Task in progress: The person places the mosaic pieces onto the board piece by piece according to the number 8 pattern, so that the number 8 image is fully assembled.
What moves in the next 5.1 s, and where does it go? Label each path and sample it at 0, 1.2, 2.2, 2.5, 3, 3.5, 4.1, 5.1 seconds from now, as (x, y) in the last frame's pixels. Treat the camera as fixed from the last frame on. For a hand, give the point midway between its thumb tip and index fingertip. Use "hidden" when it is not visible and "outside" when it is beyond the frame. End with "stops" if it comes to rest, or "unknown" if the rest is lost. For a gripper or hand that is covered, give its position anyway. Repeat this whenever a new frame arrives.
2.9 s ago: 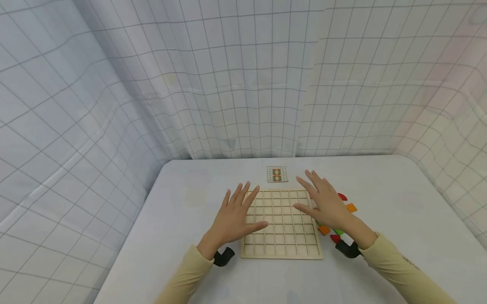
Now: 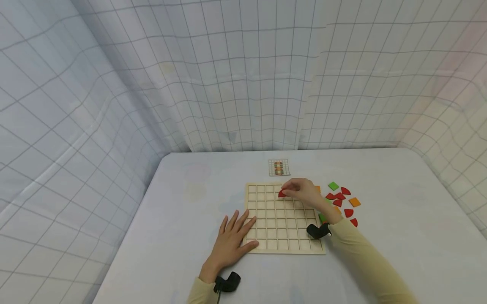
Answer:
red quarter-circle mosaic piece: (282, 193) (271, 196) stops
orange square mosaic piece: (318, 188) (318, 188) (318, 188) (318, 188) (318, 188) (316, 188) (318, 190) (302, 187)
right hand: (275, 191) (263, 194) (276, 195) (296, 186) (307, 186) (307, 189) (310, 189) (293, 188)

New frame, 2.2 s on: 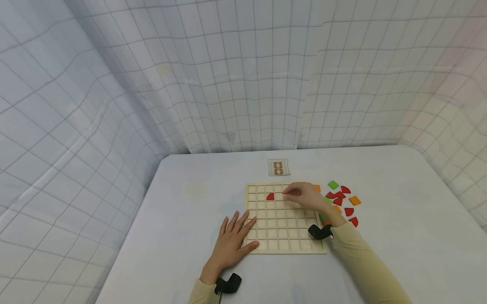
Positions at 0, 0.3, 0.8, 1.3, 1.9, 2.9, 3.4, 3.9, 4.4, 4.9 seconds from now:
orange square mosaic piece: (317, 187) (317, 187) (317, 187) (316, 187) (318, 189) (301, 187) (283, 195) (279, 196) stops
right hand: (276, 195) (296, 186) (307, 185) (307, 188) (310, 189) (292, 187) (276, 194) (271, 194) (270, 195) (276, 193)

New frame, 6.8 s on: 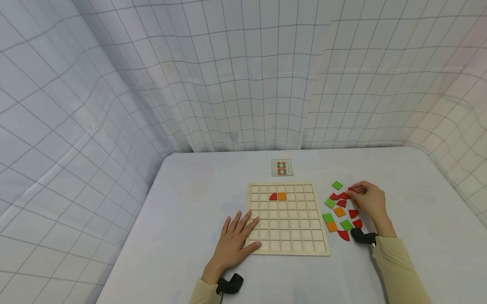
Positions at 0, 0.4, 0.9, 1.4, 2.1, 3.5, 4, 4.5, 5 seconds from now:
red quarter-circle mosaic piece: (351, 189) (350, 185) (322, 187) (299, 194) (291, 196) stops
right hand: (343, 190) (339, 186) (313, 187) (290, 191) (282, 195) (312, 183) (329, 183) (328, 186) (328, 189)

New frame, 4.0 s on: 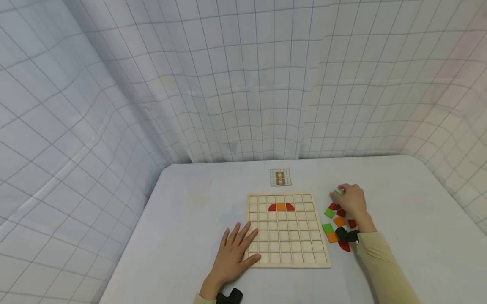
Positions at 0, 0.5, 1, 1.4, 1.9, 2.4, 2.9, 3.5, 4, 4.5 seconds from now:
green square mosaic piece: (338, 192) (339, 194) (337, 197) (335, 197) (324, 194) (294, 203) (274, 213) stops
right hand: (327, 191) (326, 194) (326, 197) (325, 198) (314, 195) (285, 203) (267, 213) (265, 214) (268, 217) (286, 214)

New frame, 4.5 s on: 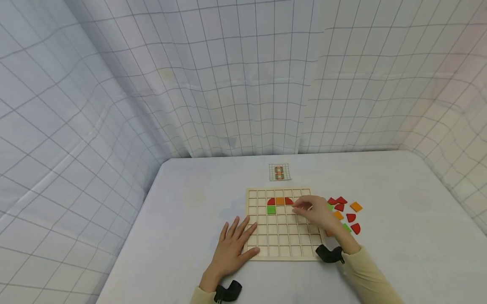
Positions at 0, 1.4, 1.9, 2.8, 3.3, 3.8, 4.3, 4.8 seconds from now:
green square mosaic piece: (330, 208) (327, 207) (327, 207) (325, 208) (308, 208) (292, 210) stops
right hand: (285, 209) (318, 208) (316, 207) (315, 207) (301, 208) (284, 208) stops

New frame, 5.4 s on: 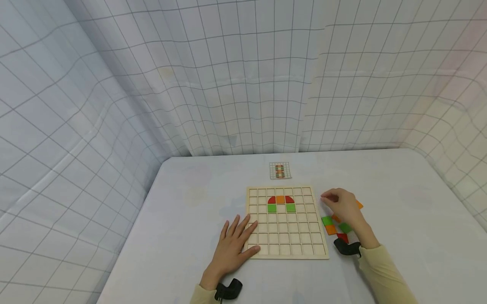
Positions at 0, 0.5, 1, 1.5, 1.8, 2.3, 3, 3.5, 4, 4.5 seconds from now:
red quarter-circle mosaic piece: (342, 198) (342, 198) (343, 198) (342, 201) (341, 199) (323, 202) (285, 213) (275, 215) stops
right hand: (314, 199) (332, 199) (332, 199) (335, 200) (334, 199) (316, 201) (279, 213) (268, 215) stops

